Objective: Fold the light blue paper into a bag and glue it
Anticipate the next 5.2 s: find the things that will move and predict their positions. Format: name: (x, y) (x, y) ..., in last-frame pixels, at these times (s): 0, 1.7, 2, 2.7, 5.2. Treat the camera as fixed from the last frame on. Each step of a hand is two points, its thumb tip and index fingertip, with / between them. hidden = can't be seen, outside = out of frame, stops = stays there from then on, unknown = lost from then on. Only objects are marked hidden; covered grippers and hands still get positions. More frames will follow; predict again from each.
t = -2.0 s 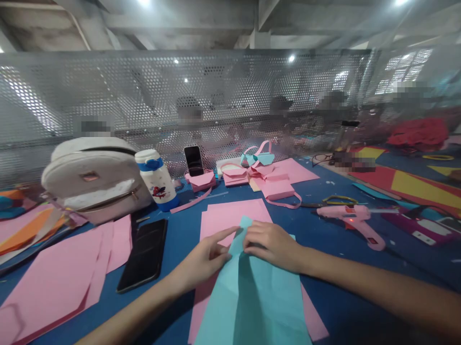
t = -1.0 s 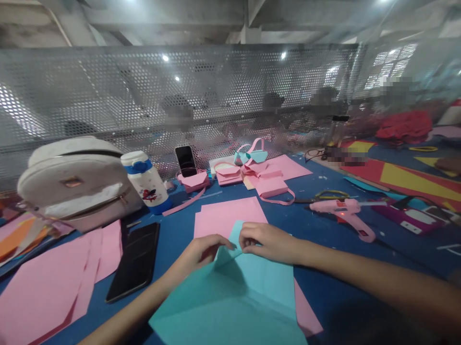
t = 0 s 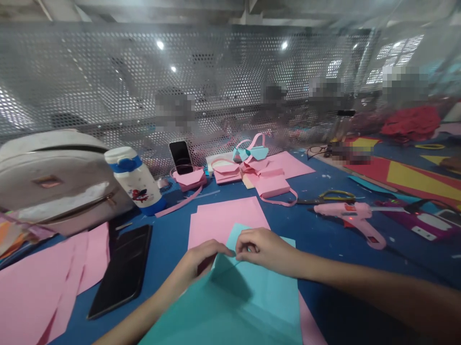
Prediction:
light blue paper sheet: (238, 299) (261, 271) (257, 269) (254, 268) (247, 273)
right hand: (236, 259)/(237, 260) (257, 262)/(251, 265) (261, 258)/(249, 260) (260, 252)/(261, 256) unknown

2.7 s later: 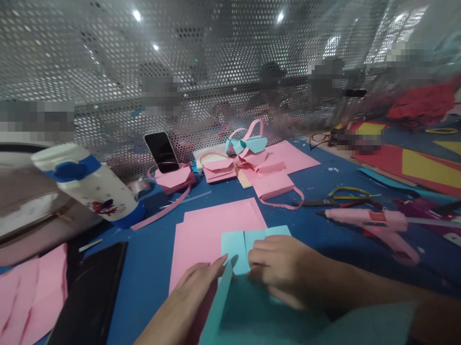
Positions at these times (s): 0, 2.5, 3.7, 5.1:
light blue paper sheet: (256, 305) outside outside outside
left hand: (223, 327)/(225, 258) (197, 318)/(222, 279) outside/(166, 323) (170, 335)/(198, 327)

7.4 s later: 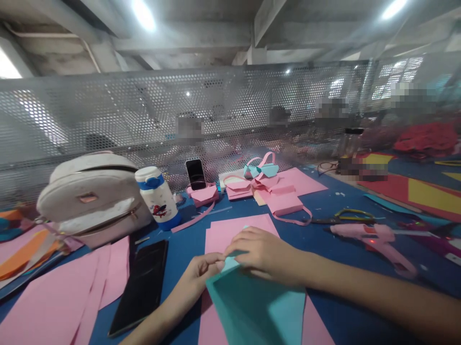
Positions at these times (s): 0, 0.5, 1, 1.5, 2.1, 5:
light blue paper sheet: (259, 302) (275, 284) (232, 288) (213, 244) (212, 247) (235, 241)
left hand: (231, 266)/(233, 272) (229, 262)/(233, 243) unknown

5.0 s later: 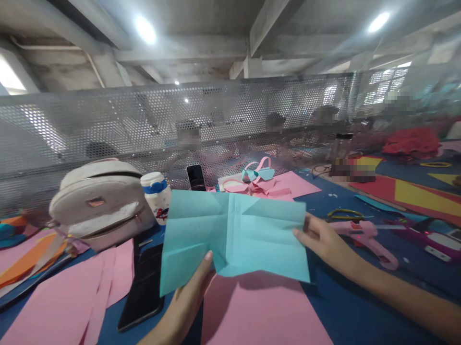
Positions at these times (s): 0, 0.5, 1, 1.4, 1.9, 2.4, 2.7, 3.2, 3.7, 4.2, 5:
light blue paper sheet: (234, 238) (248, 270) (248, 272) (247, 273) (248, 279) (247, 279) (246, 277) (244, 286) (243, 291) stops
left hand: (209, 250)/(207, 235) (216, 247)/(214, 237) (219, 251)/(220, 243) (222, 255)/(224, 246) (220, 257)/(224, 250) (220, 257)/(224, 249) (220, 256)/(225, 251) (222, 259)/(226, 255) (226, 265)/(230, 261) (228, 265)/(232, 258) (227, 250)/(234, 245)
right hand: (287, 232)/(277, 219) (271, 222)/(263, 224) (264, 249)/(264, 256) (262, 254)/(263, 262) (260, 267)/(271, 273) (262, 262)/(261, 266) (266, 261)/(271, 263) (261, 265)/(256, 272) (254, 266)/(249, 268) (243, 267)/(240, 268) (262, 258)/(249, 242)

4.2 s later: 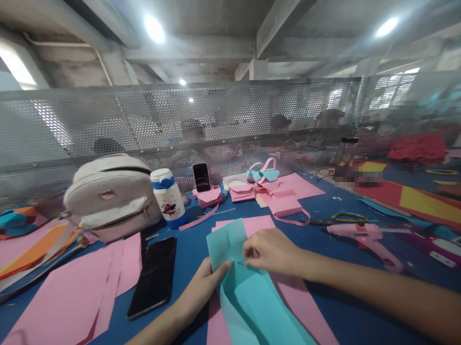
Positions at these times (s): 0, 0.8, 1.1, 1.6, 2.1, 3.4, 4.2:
light blue paper sheet: (249, 286) (249, 284) (256, 276) (257, 279) (257, 280) (260, 285) (256, 288)
left hand: (236, 259)/(238, 254) (235, 244)/(240, 241) (232, 246)/(232, 245) (230, 249)/(230, 248) (226, 251)/(228, 249) (240, 254)/(243, 252) (242, 258)/(248, 260)
right hand: (249, 263)/(246, 264) (268, 254)/(256, 239) (269, 246)/(273, 222) (266, 266)/(276, 272) (266, 264)/(265, 266) (266, 265)/(272, 264) (256, 262)/(253, 262)

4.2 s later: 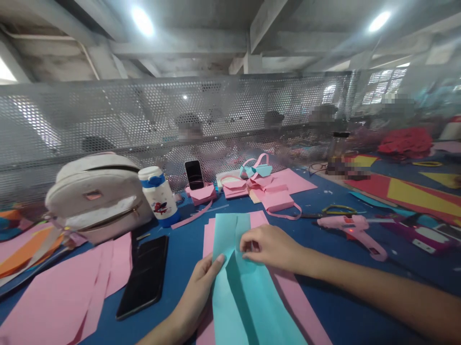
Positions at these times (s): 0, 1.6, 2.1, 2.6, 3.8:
light blue paper sheet: (245, 283) (210, 294) (210, 287) (227, 281) (224, 276)
right hand: (246, 258)/(243, 257) (251, 281)/(253, 279) (250, 277)/(250, 276) (264, 275)/(260, 277) (268, 282)/(258, 279)

